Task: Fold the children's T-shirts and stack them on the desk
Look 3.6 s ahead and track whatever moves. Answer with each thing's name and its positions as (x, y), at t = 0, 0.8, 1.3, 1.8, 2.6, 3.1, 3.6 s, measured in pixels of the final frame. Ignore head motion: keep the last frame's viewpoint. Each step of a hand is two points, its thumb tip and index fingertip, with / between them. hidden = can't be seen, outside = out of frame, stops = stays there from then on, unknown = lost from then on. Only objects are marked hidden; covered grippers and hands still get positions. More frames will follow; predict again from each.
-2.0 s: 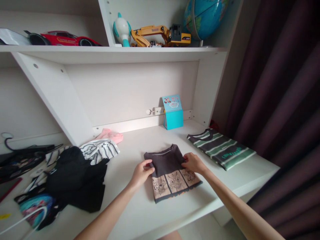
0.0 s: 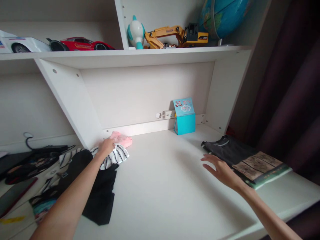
white T-shirt with black stripes: (113, 154) (152, 154) (163, 146) (162, 142) (162, 106) (159, 124) (165, 175)
left hand: (115, 143)/(116, 143) (149, 128)/(145, 126) (134, 120)/(133, 121) (132, 114)/(131, 116) (61, 63)/(60, 58) (101, 92)/(99, 92) (119, 211)/(120, 215)
right hand: (204, 165)/(201, 162) (173, 124)/(173, 127) (189, 118)/(190, 120) (185, 126)/(195, 123) (269, 41)/(267, 44) (214, 82)/(214, 82) (232, 192)/(223, 188)

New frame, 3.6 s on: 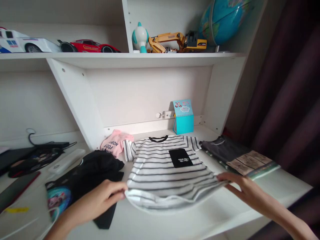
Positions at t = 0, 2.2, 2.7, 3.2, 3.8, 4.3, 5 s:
white T-shirt with black stripes: (165, 168) (190, 161) (168, 124) (169, 178) (169, 177) stops
left hand: (124, 197)/(124, 201) (118, 87)/(116, 92) (115, 128)/(115, 127) (155, 176)/(159, 170) (161, 166)/(161, 157) (132, 153)/(131, 151) (146, 159)/(147, 154)
right hand: (225, 184)/(218, 181) (242, 99)/(246, 98) (228, 118)/(228, 115) unknown

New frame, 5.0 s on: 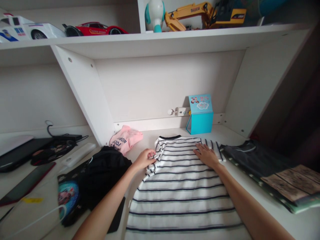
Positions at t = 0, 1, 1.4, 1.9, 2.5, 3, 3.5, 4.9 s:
white T-shirt with black stripes: (181, 181) (178, 181) (177, 183) (178, 182) (179, 182) (178, 182) (178, 182) (200, 191)
left hand: (155, 160)/(156, 154) (140, 146)/(140, 139) (149, 152)/(147, 144) (135, 152)/(131, 154) (138, 147)/(136, 143) (144, 150)/(145, 144) (159, 163)/(155, 150) (147, 131)/(145, 133)

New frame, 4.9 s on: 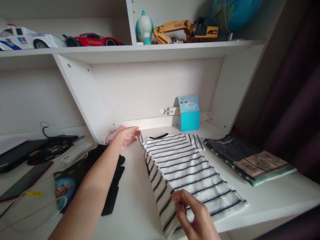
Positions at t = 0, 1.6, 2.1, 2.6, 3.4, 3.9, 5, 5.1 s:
white T-shirt with black stripes: (182, 173) (177, 176) (176, 177) (175, 178) (169, 181) (168, 176) (167, 174) (167, 174)
left hand: (140, 129)/(139, 131) (160, 150)/(161, 144) (161, 151)/(160, 145) (153, 145)/(153, 140) (153, 144)/(153, 140) (156, 148)/(153, 141) (156, 148)/(149, 142) (156, 148)/(149, 141)
right hand: (177, 204)/(174, 205) (173, 185)/(167, 172) (196, 144)/(200, 144) (182, 135)/(180, 131) (207, 198)/(203, 200) (175, 144)/(171, 143) (156, 138)/(156, 136) (155, 138)/(156, 136)

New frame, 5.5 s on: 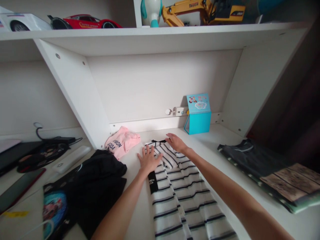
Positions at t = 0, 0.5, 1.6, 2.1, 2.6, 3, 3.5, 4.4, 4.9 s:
white T-shirt with black stripes: (178, 185) (176, 192) (182, 198) (183, 197) (181, 198) (176, 195) (180, 200) (177, 191) (176, 189)
right hand: (166, 141)/(165, 137) outside/(222, 213) outside outside (213, 203)/(199, 183) outside/(192, 222) outside/(212, 235) (188, 163)/(189, 164) (191, 162)/(192, 159)

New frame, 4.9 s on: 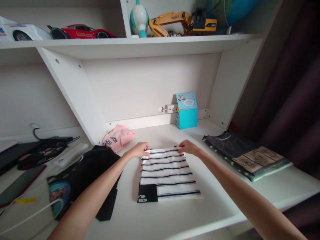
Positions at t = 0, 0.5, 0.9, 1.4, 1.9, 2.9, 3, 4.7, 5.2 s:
white T-shirt with black stripes: (166, 173) (177, 158) (175, 168) (172, 174) (173, 171) (225, 158) (234, 152) (239, 153) (239, 153)
black T-shirt: (93, 173) (93, 173) (93, 173) (93, 173) (93, 173) (93, 173) (93, 173) (118, 148) (168, 139)
left hand: (150, 155)/(149, 150) (145, 144)/(152, 142) (180, 203)/(188, 188) (160, 161)/(155, 149) (152, 165)/(150, 154) (193, 155)/(186, 142) (204, 150)/(197, 137) (125, 112)/(127, 111) (132, 99)/(137, 101)
right hand: (179, 151)/(179, 149) (185, 188)/(174, 181) (183, 160)/(177, 153) (178, 161)/(180, 149) (189, 158)/(190, 156) (224, 140)/(221, 138) (236, 135)/(232, 133) (177, 146)/(174, 133) (203, 112)/(203, 116)

